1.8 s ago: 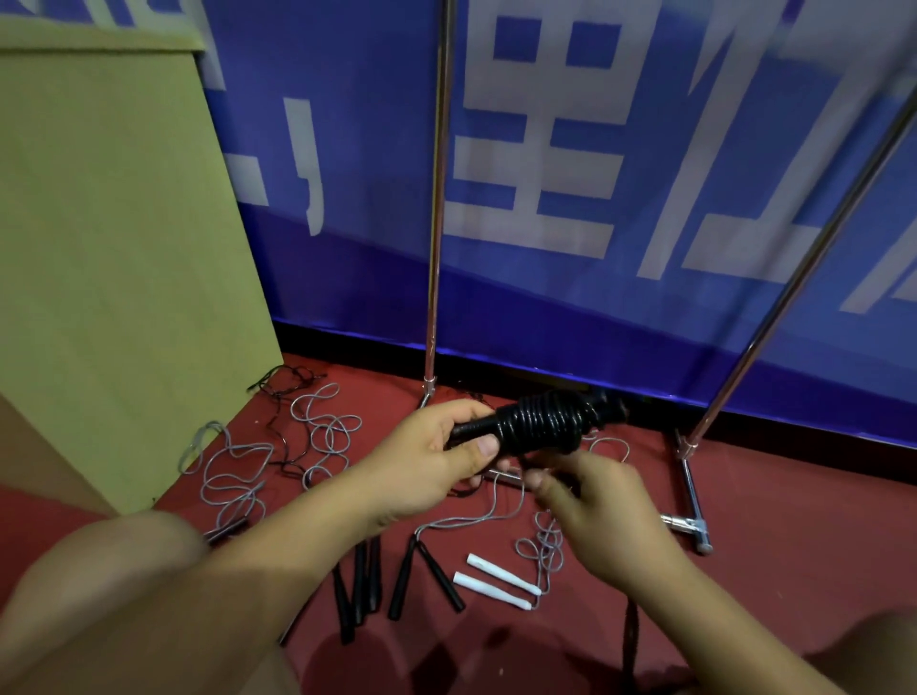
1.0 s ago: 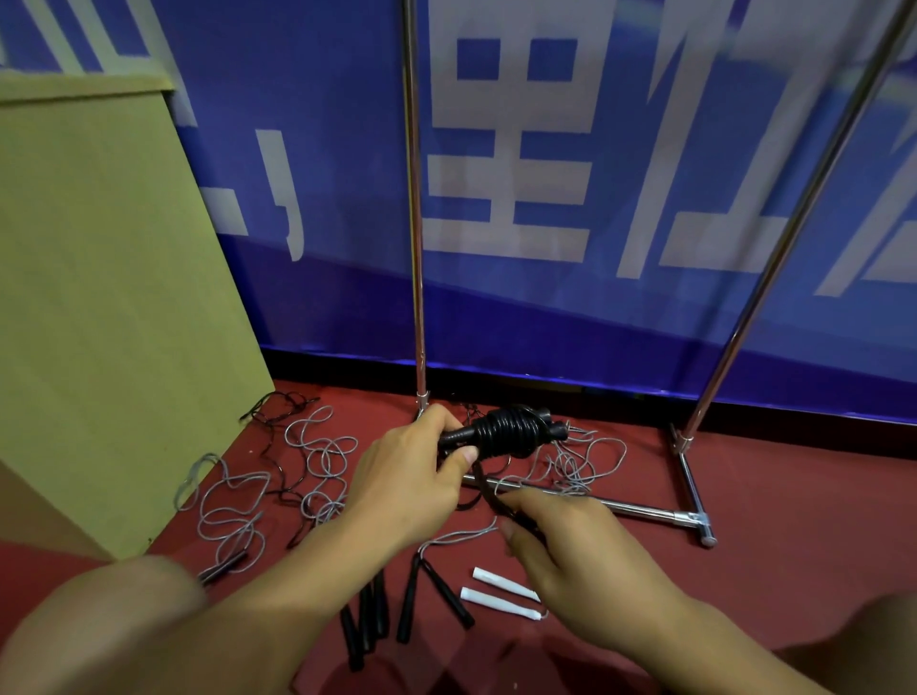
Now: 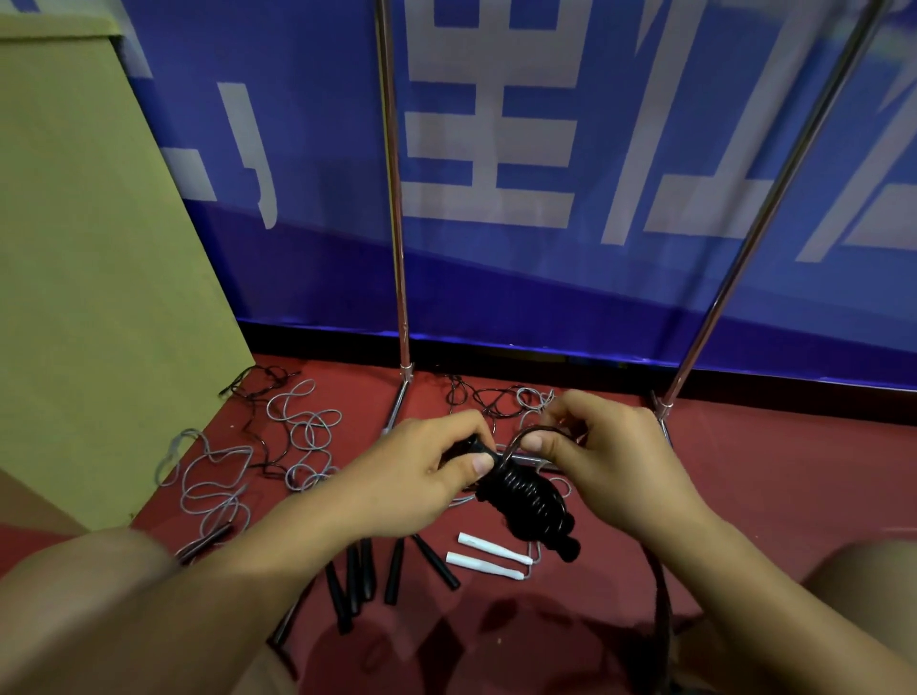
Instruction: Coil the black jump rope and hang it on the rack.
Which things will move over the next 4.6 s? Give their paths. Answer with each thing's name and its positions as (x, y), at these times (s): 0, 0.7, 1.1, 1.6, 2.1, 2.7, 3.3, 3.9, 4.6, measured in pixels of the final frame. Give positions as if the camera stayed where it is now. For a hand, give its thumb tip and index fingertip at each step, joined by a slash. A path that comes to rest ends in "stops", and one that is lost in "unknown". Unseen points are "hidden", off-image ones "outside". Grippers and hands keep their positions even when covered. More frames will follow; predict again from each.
black jump rope: (521, 499) (512, 394) (512, 415) (457, 408) (476, 433) (526, 496) (540, 488) (534, 431) (488, 404)
left hand: (488, 458)/(489, 464) (457, 393)/(473, 405) (474, 399)/(455, 417) (444, 390)/(418, 403) (453, 405)/(445, 409) (497, 443)/(493, 453) (496, 411)/(506, 421) (516, 392)/(506, 437) (503, 391)/(497, 413)
right hand: (520, 438)/(542, 432) (485, 448)/(486, 457) (469, 484)/(474, 483) (491, 464)/(493, 462) (505, 464)/(516, 465) (548, 400)/(554, 405) (509, 430)/(483, 459) (558, 372)/(547, 397) (502, 420)/(500, 447)

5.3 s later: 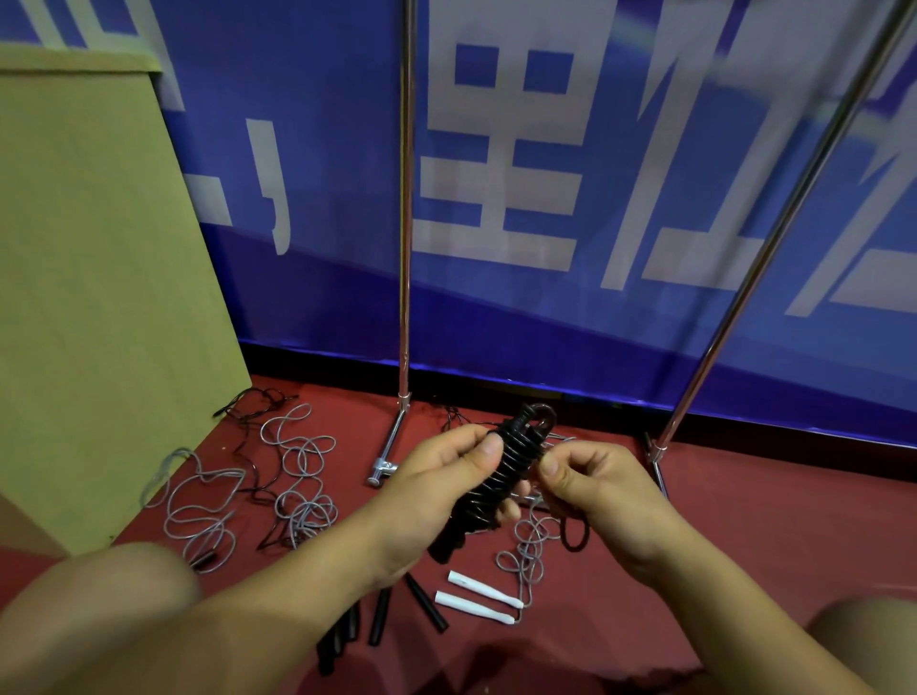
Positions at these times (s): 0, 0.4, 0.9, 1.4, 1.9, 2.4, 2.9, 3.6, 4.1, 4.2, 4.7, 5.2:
black jump rope: (494, 477) (494, 477) (481, 483) (488, 468) (485, 486) (495, 487) (490, 504) (491, 502) (476, 498) (478, 502) (478, 520) (483, 537)
left hand: (503, 444)/(526, 460) (501, 424)/(518, 457) (515, 451)/(496, 464) (538, 495)/(521, 458) (507, 454)/(515, 453) (493, 435)/(520, 451) (509, 439)/(526, 461) (517, 438)/(523, 472) (512, 428)/(527, 477) (514, 434)/(531, 480) (515, 459)/(533, 491) (524, 472)/(540, 502)
right hand: (529, 457)/(526, 479) (534, 474)/(540, 472) (542, 470)/(522, 472) (534, 472)/(518, 486) (536, 466)/(525, 473) (525, 474)/(527, 487) (505, 487)/(512, 506) (519, 489)/(527, 483) (535, 464)/(528, 437) (540, 458)/(528, 436) (543, 450)/(521, 436) (526, 457)/(543, 468)

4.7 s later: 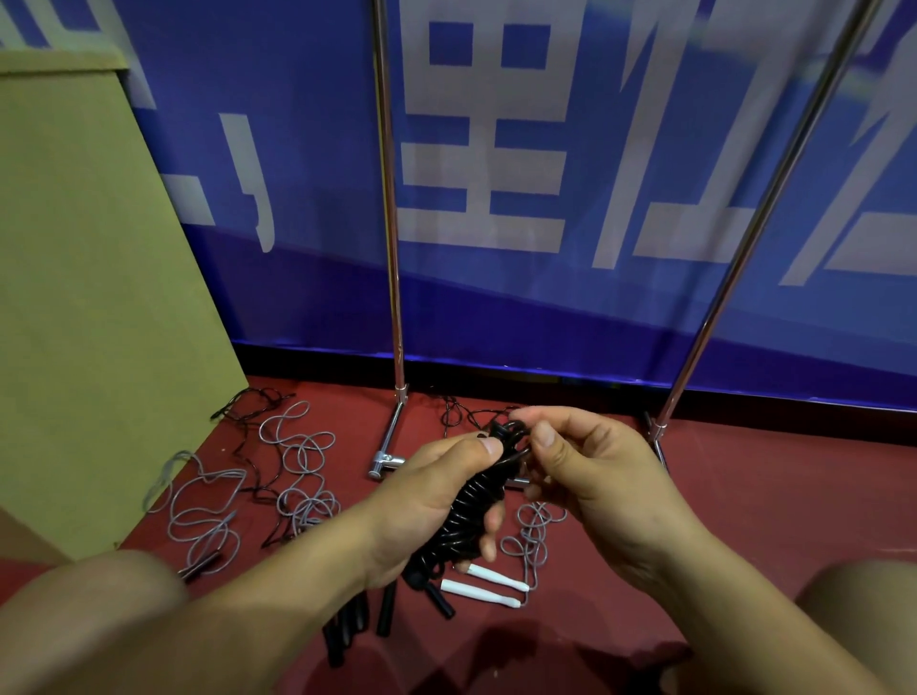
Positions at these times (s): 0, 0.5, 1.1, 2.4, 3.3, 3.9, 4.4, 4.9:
black jump rope: (467, 507) (473, 524) (464, 504) (489, 482) (567, 391) (709, 127) (755, 36) outside
left hand: (501, 444)/(523, 476) (512, 457)/(531, 487) (510, 445)/(498, 485) (542, 509)/(476, 483) (631, 391)/(597, 404) (822, 49)/(742, 104) outside/(799, 6) outside
right hand: (529, 434)/(508, 420) (514, 441)/(531, 452) (511, 440)/(516, 431) (515, 462)/(511, 467) (645, 346)/(649, 351) (846, 6)/outside outside outside

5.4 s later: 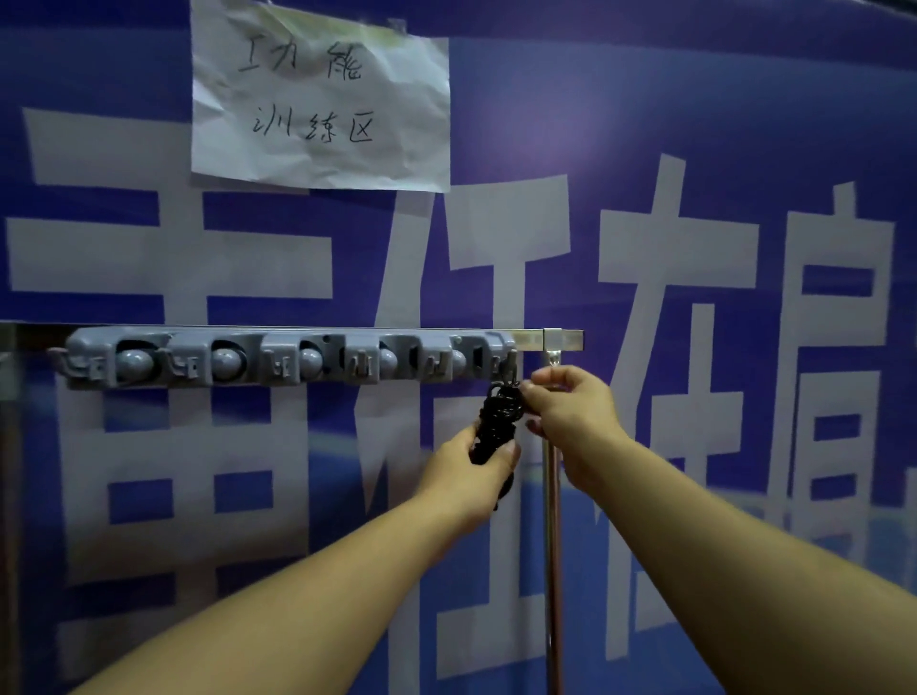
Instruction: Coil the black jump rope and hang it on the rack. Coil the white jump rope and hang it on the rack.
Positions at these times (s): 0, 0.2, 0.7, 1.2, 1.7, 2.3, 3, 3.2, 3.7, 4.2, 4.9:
black jump rope: (497, 427) (505, 454) stops
left hand: (510, 436)/(502, 420) (480, 523)/(431, 481) outside outside unknown
right hand: (526, 390)/(528, 382) (540, 495)/(541, 487) outside outside outside outside unknown

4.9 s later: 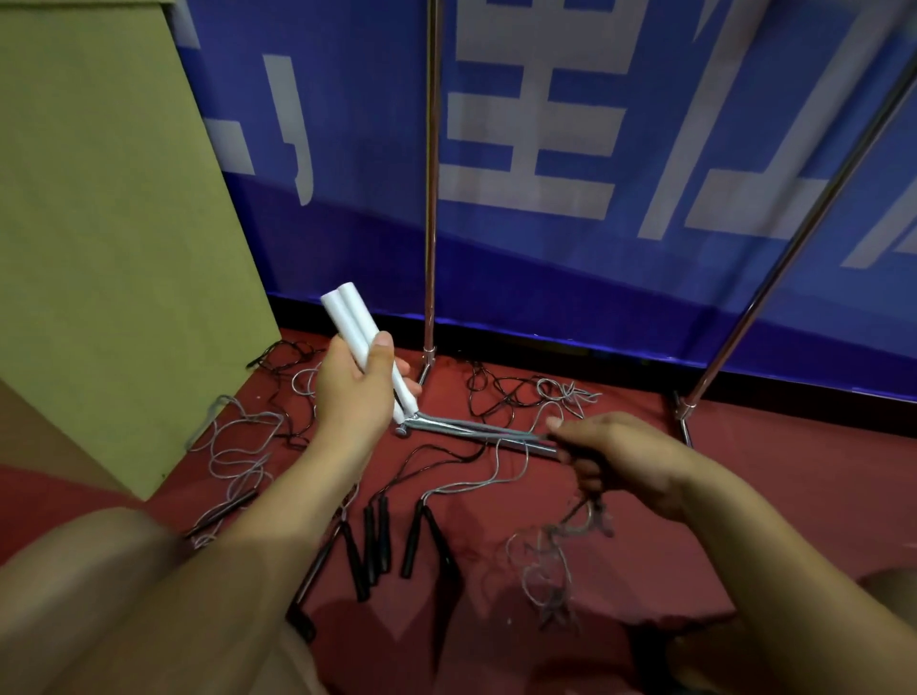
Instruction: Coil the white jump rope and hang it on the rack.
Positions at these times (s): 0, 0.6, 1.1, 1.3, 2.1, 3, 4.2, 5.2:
white-handled jump rope with gray cord: (370, 353) (327, 337) (506, 437) (503, 439) (514, 383) (525, 387) (506, 408) (545, 445)
left hand: (381, 333)/(384, 344) (339, 316)/(344, 323) (516, 447)/(507, 466) (514, 446)/(509, 466) (502, 403)/(497, 422) (513, 404)/(523, 407) (494, 432)/(500, 440) (532, 454)/(541, 467)
right hand: (539, 423)/(559, 464) (607, 385)/(595, 390) (578, 387)/(573, 407) (529, 394)/(521, 415) (586, 333)/(565, 378) (627, 395)/(624, 380) (658, 339)/(651, 354) (639, 366)/(638, 353)

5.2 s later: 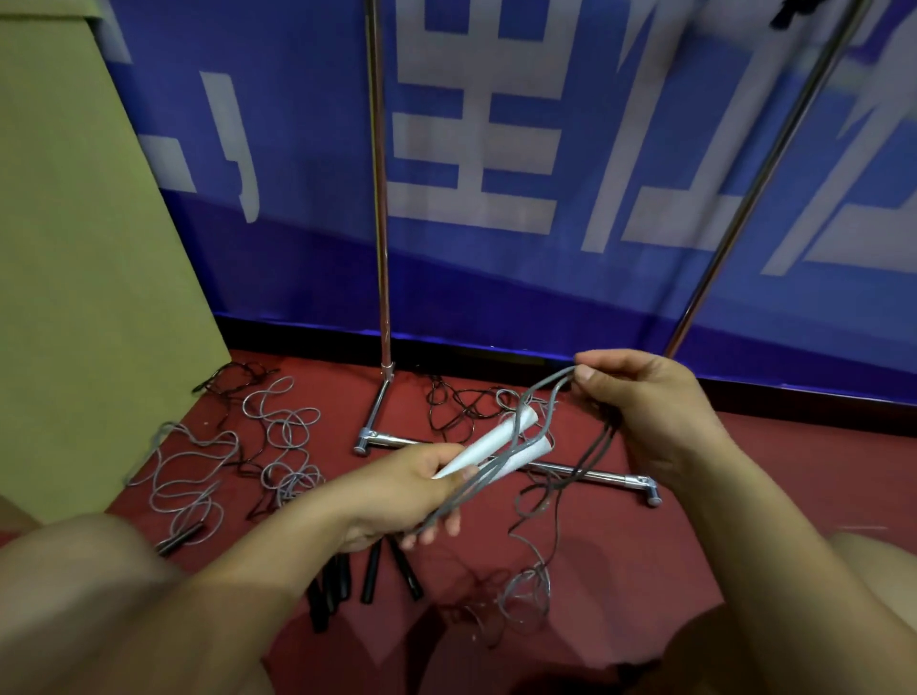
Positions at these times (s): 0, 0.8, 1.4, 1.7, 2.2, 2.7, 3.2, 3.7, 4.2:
white-handled jump rope with gray cord: (490, 456) (462, 404) (447, 419) (472, 458) (458, 477) (460, 485) (455, 484) (447, 465) (485, 489)
left hand: (478, 466)/(488, 478) (457, 428)/(465, 439) (444, 445)/(447, 445) (470, 483)/(478, 478) (469, 486)/(477, 482) (480, 496)/(481, 490) (469, 499)/(483, 470) (453, 475)/(465, 472) (488, 516)/(493, 509)
right hand: (575, 374)/(574, 361) (525, 390)/(540, 431) (498, 413)/(508, 434) (518, 390)/(511, 401) (502, 400)/(495, 407) (500, 399)/(494, 413) (495, 406)/(487, 421) (505, 397)/(499, 406) (481, 406)/(491, 403)

